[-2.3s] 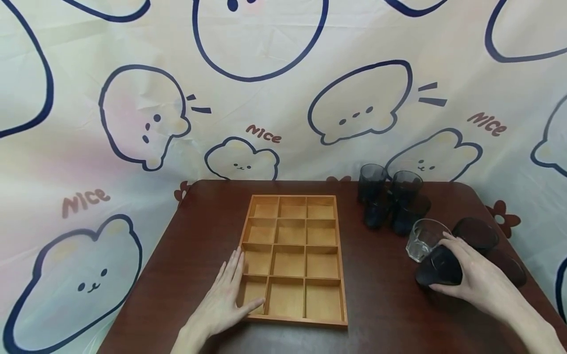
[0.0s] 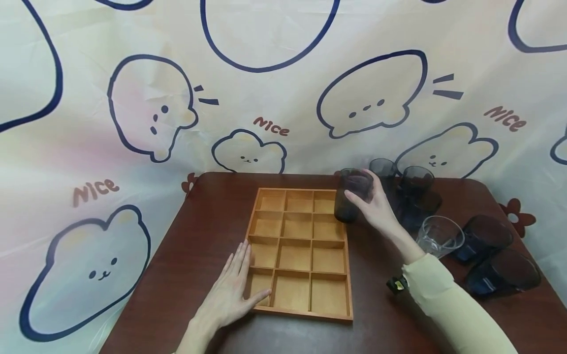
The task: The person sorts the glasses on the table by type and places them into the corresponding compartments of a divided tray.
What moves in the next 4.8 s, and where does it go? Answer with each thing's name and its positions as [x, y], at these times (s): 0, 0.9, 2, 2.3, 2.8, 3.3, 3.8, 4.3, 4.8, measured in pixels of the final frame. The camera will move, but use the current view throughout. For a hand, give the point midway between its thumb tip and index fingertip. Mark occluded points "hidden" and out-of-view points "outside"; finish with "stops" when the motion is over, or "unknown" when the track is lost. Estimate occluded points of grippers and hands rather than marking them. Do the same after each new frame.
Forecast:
dark smoky glass tumbler: [353, 195] [331, 187] [331, 192] stops
dark smoky glass tumbler: [502, 274] [502, 274] [502, 274] [502, 274] [502, 274] [502, 274] [502, 274] [502, 274] [490, 275]
right hand: [348, 181] [325, 178] [325, 184] [338, 181] [392, 205] [472, 214] [503, 238] [512, 260] [488, 267]

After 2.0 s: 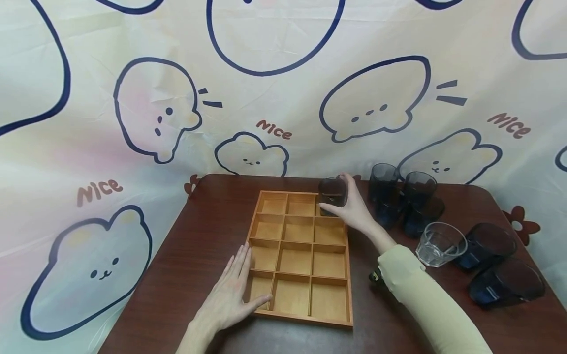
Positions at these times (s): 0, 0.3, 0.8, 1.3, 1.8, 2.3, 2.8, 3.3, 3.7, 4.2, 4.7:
dark smoky glass tumbler: [505, 284] [505, 284] [505, 284] [505, 284] [505, 284] [505, 284] [501, 284] [504, 285] [513, 293] [507, 290] [456, 267]
left hand: [255, 271] [255, 271] [255, 271] [255, 271] [254, 264] [253, 262] [253, 259] [253, 255] [251, 253] unknown
right hand: [327, 187] [340, 185] [394, 210] [475, 220] [506, 245] [515, 267] [491, 274] [497, 279] [518, 290] [506, 277] [459, 256]

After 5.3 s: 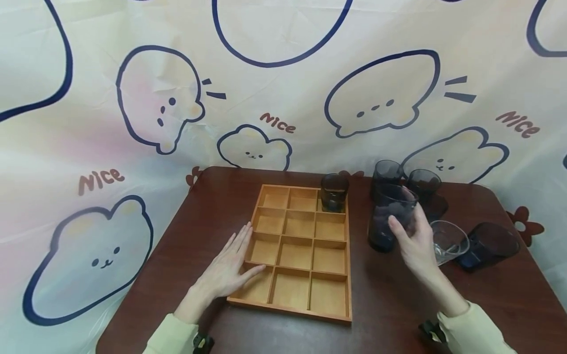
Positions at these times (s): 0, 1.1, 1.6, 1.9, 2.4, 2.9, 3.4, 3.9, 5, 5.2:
dark smoky glass tumbler: [392, 216] [337, 211] [334, 214] [332, 215] stops
right hand: [391, 203] [332, 204] [324, 213] [322, 214] [322, 217] [329, 213] [374, 201] [449, 192] [497, 231] [489, 236]

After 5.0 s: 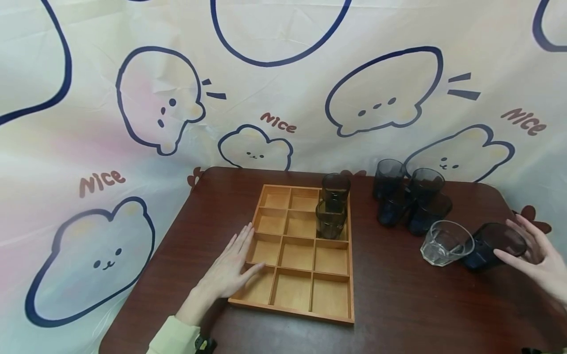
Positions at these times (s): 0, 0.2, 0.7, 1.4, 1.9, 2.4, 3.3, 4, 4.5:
dark smoky glass tumbler: [493, 246] [493, 246] [498, 247] [505, 249] [511, 248] [451, 244] [352, 237] [338, 244] [338, 248]

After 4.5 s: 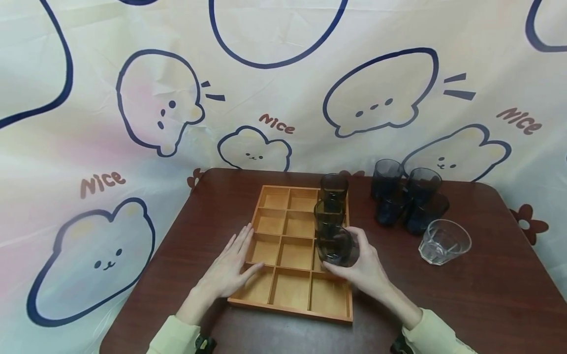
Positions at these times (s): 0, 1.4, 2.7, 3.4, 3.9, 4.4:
dark smoky glass tumbler: [392, 206] [392, 206] [392, 206] [389, 203] [386, 215] [384, 224]
right hand: [329, 248] [390, 201] [388, 192] [383, 197] [382, 205] [381, 217]

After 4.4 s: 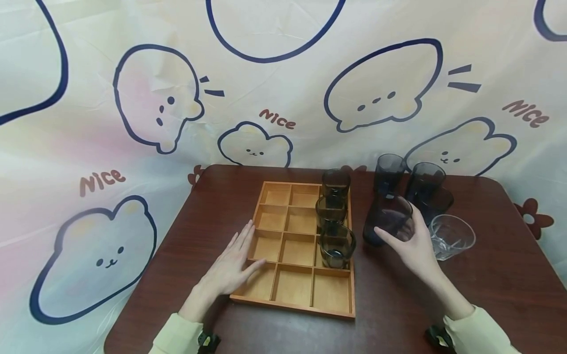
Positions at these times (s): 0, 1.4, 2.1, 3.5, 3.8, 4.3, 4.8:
dark smoky glass tumbler: [386, 220] [341, 281] [337, 286] stops
right hand: [383, 213] [331, 280] [326, 287] [439, 183] [428, 190] [428, 199] [419, 194]

